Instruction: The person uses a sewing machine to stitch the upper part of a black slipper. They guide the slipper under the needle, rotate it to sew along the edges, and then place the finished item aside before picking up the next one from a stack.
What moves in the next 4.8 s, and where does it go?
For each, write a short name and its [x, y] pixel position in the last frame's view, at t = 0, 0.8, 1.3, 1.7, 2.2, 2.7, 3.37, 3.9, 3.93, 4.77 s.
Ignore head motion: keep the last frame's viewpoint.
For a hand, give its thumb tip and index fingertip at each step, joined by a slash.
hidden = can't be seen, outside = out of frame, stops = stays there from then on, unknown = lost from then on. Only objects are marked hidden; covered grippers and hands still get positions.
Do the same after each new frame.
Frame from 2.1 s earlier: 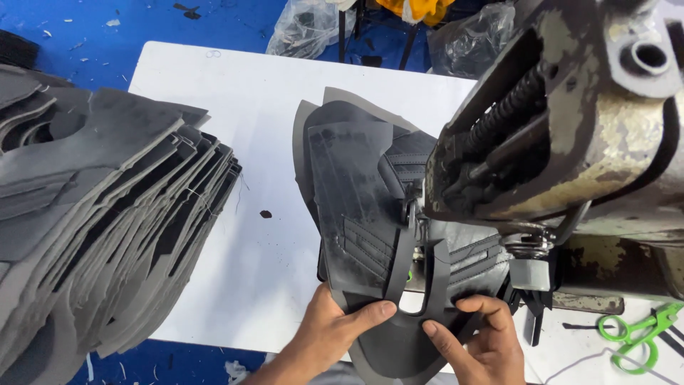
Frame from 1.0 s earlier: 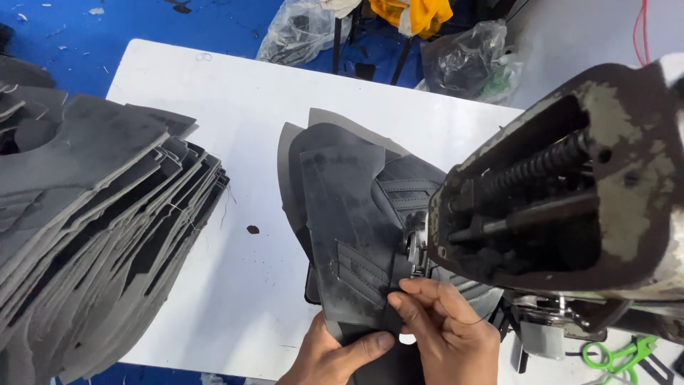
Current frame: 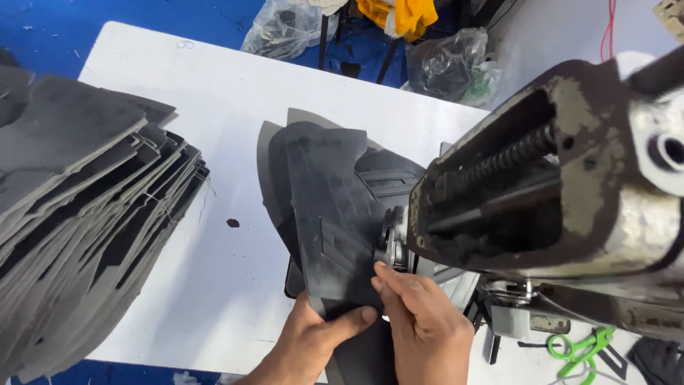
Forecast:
black slipper upper with grey edging: [353, 246] [350, 247] [359, 250] [369, 256] [374, 254] [378, 257] [374, 252] [362, 246] [363, 246] [393, 262]
left hand: [370, 313]/[373, 282] [366, 300]/[372, 281] [378, 275]/[384, 260] [382, 273]/[374, 247] [378, 263]/[356, 209] [397, 230]/[411, 182] [378, 185]/[391, 194] [366, 285]/[363, 262] [367, 285]/[364, 262] [388, 282]/[382, 264]
right hand: [383, 285]/[385, 264] [402, 301]/[374, 270] [407, 292]/[391, 262] [406, 293]/[410, 270] [404, 283]/[410, 261] [400, 268]/[410, 260] [397, 277]/[423, 250] [390, 290]/[392, 256] [391, 290]/[394, 258] unknown

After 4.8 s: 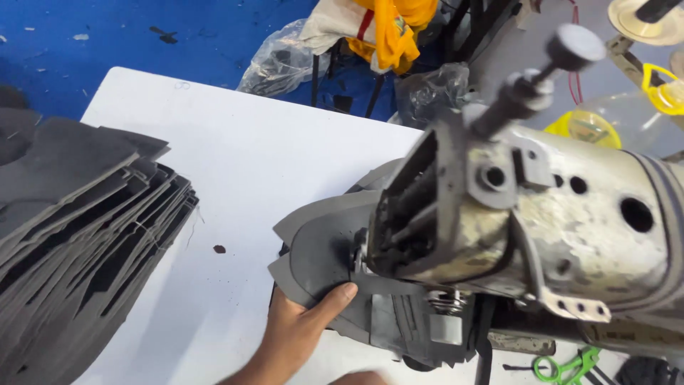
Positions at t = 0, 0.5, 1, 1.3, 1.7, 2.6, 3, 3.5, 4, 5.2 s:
black slipper upper with grey edging: [358, 273] [361, 290] [361, 290] [361, 290] [361, 290] [361, 290] [361, 290] [361, 290] [361, 290] [347, 291]
black slipper upper with grey edging: [379, 179] hidden hidden hidden [253, 171] [212, 223] [204, 228] [178, 199] [243, 186] [243, 186]
small green thread snips: hidden hidden [332, 338] [321, 336] [343, 350] [303, 329] [302, 317] [321, 332] hidden [393, 320]
left hand: [351, 289]/[347, 274] [340, 226]/[345, 211] [381, 207]/[401, 204] [387, 219]/[410, 208] [312, 218]/[318, 197] [255, 266]/[263, 252] [247, 267]/[258, 250] [211, 265]/[225, 254] [248, 237]/[241, 198] [335, 300]/[334, 284]

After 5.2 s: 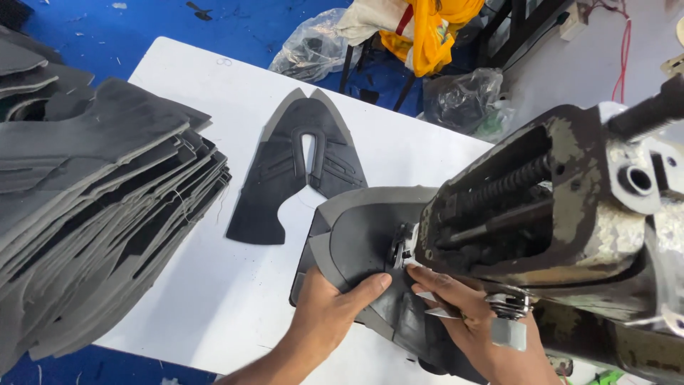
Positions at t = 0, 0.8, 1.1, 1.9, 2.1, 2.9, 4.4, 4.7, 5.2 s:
black slipper upper with grey edging: [390, 273] [367, 274] [364, 272] [353, 277] [351, 282] [358, 252] [378, 234] [378, 240] [379, 245]
small green thread snips: [436, 306] [434, 325] [433, 324] [429, 325] [429, 324] [431, 310] [444, 323] [441, 323] [437, 330]
left hand: [384, 279]/[380, 264] [395, 235]/[390, 214] [390, 236]/[383, 182] [384, 274]/[381, 227] [382, 271]/[382, 225] [387, 240]/[388, 187] [364, 235]/[334, 174] [384, 188]/[394, 154] [388, 223]/[399, 222]
right hand: [426, 308]/[412, 265] [402, 300]/[408, 274] [394, 299]/[405, 274] [387, 305]/[403, 274] [387, 300]/[403, 273] [393, 283]/[405, 262] [407, 311]/[411, 271] [407, 311]/[412, 271] [404, 316]/[409, 275]

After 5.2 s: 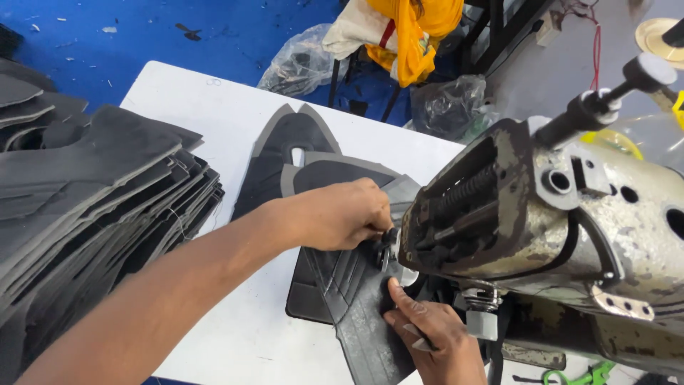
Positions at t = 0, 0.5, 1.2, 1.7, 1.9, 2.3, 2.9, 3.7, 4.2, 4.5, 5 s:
black slipper upper with grey edging: [363, 257] [378, 266] [364, 309] [364, 309] [363, 306] [360, 303] [355, 278] [351, 252] [347, 259] [344, 259] [342, 252]
small green thread snips: [419, 338] [460, 350] [510, 365] stops
left hand: [369, 235]/[380, 234] [366, 249]/[376, 241] [379, 289]/[365, 274] [378, 296]/[367, 267] [381, 285]/[369, 257] [364, 307]/[326, 303] [357, 282]/[354, 277] [360, 275]/[357, 267] [371, 280]/[363, 268] [373, 275]/[361, 261] [379, 268]/[358, 252]
right hand: [391, 325]/[393, 284] [483, 327]/[470, 310] [453, 355]/[478, 328] [369, 347]/[408, 298] [367, 341]/[412, 287] [369, 340]/[418, 288] [365, 330]/[406, 298] [396, 287]/[405, 259] [418, 275]/[418, 265] [435, 276]/[421, 255] [449, 278]/[453, 262]

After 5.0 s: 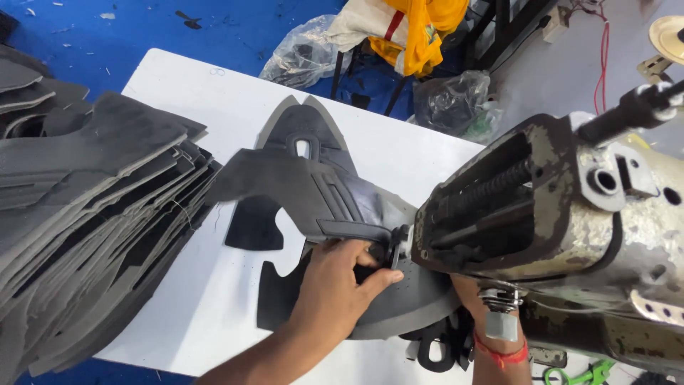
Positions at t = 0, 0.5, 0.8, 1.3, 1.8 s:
black slipper upper with grey edging: [353, 257] [347, 271] [352, 277] [361, 279] [370, 287]
left hand: [398, 278]/[374, 260] [378, 289]/[349, 285] [375, 280]/[350, 281] [391, 284]/[366, 288] [385, 306]/[379, 273]
right hand: [458, 284]/[462, 268] [390, 330]/[408, 297] [382, 318]/[402, 287] [411, 311]/[425, 280] [416, 351]/[428, 316]

